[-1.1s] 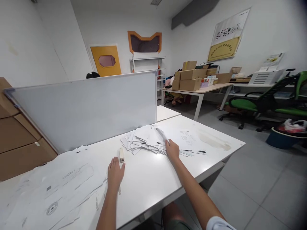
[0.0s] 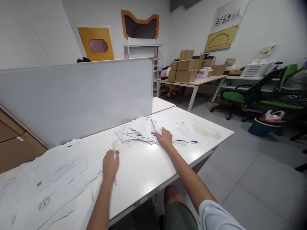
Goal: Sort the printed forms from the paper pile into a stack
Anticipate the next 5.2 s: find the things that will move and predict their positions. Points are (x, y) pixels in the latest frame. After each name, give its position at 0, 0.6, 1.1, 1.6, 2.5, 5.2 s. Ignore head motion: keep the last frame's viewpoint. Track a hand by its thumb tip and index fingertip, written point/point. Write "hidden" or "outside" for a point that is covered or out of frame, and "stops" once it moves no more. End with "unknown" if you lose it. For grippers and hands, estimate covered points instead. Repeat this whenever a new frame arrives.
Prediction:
printed form set with round seal: (168, 128) (167, 127) (169, 126) (170, 125) (143, 167) (130, 168)
left hand: (116, 155)/(111, 150) (115, 154)/(111, 150) (115, 153)/(111, 149) (115, 153)/(110, 149) (117, 158)/(117, 154) (98, 182)/(97, 179)
right hand: (156, 133)/(162, 127) (159, 130)/(161, 128) (160, 130)/(161, 128) (163, 133)/(159, 127) (157, 191)/(150, 176) (165, 164)/(161, 163)

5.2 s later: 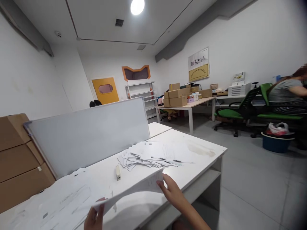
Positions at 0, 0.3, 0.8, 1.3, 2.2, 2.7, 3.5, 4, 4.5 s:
printed form set with round seal: (130, 188) (130, 188) (129, 199) (128, 188) (139, 189) (142, 194) (144, 192) (147, 184) (148, 184)
left hand: (103, 203)/(102, 203) (106, 206)/(100, 204) (105, 210)/(103, 211) (106, 206)/(105, 205) (112, 205)/(109, 197) (113, 210)/(110, 199) (115, 216)/(115, 204) (117, 196)/(116, 187) (124, 187)/(124, 176)
right hand: (159, 181)/(157, 182) (155, 182)/(155, 178) (157, 183)/(158, 186) (155, 178)/(156, 180) (158, 179)/(157, 175) (158, 181)/(156, 176) (159, 179)/(158, 175) (163, 174)/(160, 169) (164, 176)/(161, 172)

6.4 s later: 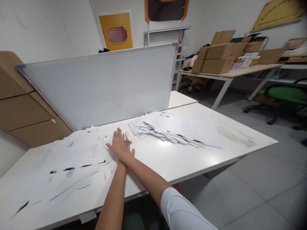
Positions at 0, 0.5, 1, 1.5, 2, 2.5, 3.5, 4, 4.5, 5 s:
printed form set with black-smudged edge: hidden (189, 130) (181, 127) (168, 131) (166, 135) (160, 155) (163, 181) (163, 182) (167, 169) (152, 148)
left hand: (132, 149)/(129, 141) (132, 149)/(128, 141) (134, 152)/(128, 143) (130, 156)/(128, 146) (131, 156)/(132, 147) (130, 153)/(131, 148) (137, 153)/(136, 159) (134, 151)/(135, 158) (129, 152)/(132, 151) (127, 153)/(125, 146)
right hand: (110, 147)/(115, 133) (170, 132)/(174, 127) (174, 132)/(171, 133) (163, 142)/(160, 141) (161, 150)/(156, 148) (151, 176)/(145, 170) (195, 185)/(193, 182) (194, 182)/(191, 179) (197, 166)/(196, 159) (177, 153)/(177, 148)

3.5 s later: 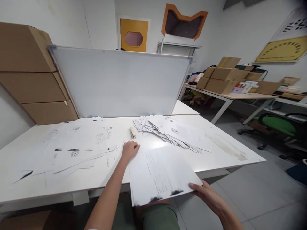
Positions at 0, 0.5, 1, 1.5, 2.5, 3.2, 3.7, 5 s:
printed form set with black-smudged edge: (161, 174) (160, 174) (165, 161) (155, 141) (154, 145) (151, 139) (156, 150) (158, 149)
left hand: (139, 146)/(137, 151) (137, 143)/(136, 150) (134, 142)/(136, 143) (132, 142)/(130, 137) (129, 142)/(129, 141) (130, 142)/(125, 137) (129, 137)/(126, 131) (133, 142)/(135, 133)
right hand: (190, 180)/(187, 178) (190, 177)/(187, 175) (195, 163)/(194, 158) (178, 150)/(178, 146) (177, 145)/(177, 143) (171, 133)/(170, 132) (175, 138)/(173, 137) (176, 140)/(176, 140)

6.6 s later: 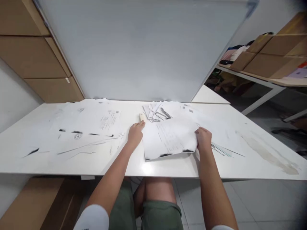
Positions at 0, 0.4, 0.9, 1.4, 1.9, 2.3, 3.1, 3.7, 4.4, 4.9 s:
small cream stapler: (142, 119) (142, 123) (142, 121) (143, 118) (144, 116) (141, 117) (143, 116) (144, 117) (141, 127) (140, 124)
printed form set with black-smudged edge: (170, 138) (187, 133) (113, 111) (86, 115) stops
printed sheet with seal and QR code: hidden hidden (200, 127) (200, 127) (209, 132) (212, 140) (227, 145) (228, 145) (228, 145) (230, 143)
left hand: (139, 133)/(147, 124) (141, 134)/(148, 126) (145, 133)/(148, 125) (144, 123)/(147, 121) (143, 123)/(148, 120) (142, 124)/(146, 120) (146, 124)/(147, 119) (148, 127)/(148, 120) (142, 134)/(144, 130) (142, 134)/(145, 130)
right hand: (196, 131)/(195, 130) (210, 132)/(208, 127) (121, 119)/(121, 116) (125, 117)/(129, 107) (190, 135)/(198, 131) (186, 147)/(197, 140) (196, 144)/(195, 137) (180, 138)/(189, 133) (181, 140)/(187, 133) (188, 145)/(183, 133)

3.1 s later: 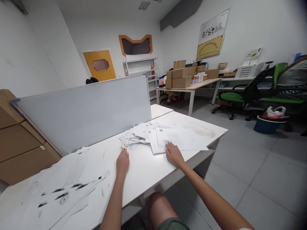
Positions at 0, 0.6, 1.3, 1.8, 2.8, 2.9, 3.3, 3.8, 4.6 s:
small cream stapler: (123, 147) (124, 148) (124, 156) (123, 155) (125, 158) (125, 158) (125, 158) (125, 158) hidden
printed sheet with seal and QR code: (178, 140) (178, 140) (178, 140) (176, 139) (172, 151) (175, 147) (186, 141) stops
printed form with dense text and red stamp: (154, 143) (154, 141) (153, 144) (154, 145) (153, 162) (155, 163) (160, 169) (157, 191) (137, 172)
left hand: (127, 153)/(127, 148) (130, 154)/(128, 149) (127, 162)/(128, 158) (127, 162)/(128, 157) (153, 172)/(153, 161) (153, 174)/(152, 163) (144, 201)/(146, 185) (122, 220)/(123, 213) (106, 192)/(108, 191)
right hand: (166, 149)/(165, 144) (155, 150)/(160, 144) (157, 152)/(159, 144) (163, 153)/(156, 145) (177, 180)/(164, 173) (180, 173)/(170, 166) (184, 160)/(181, 155) (180, 178)/(180, 174) (160, 168)/(159, 165)

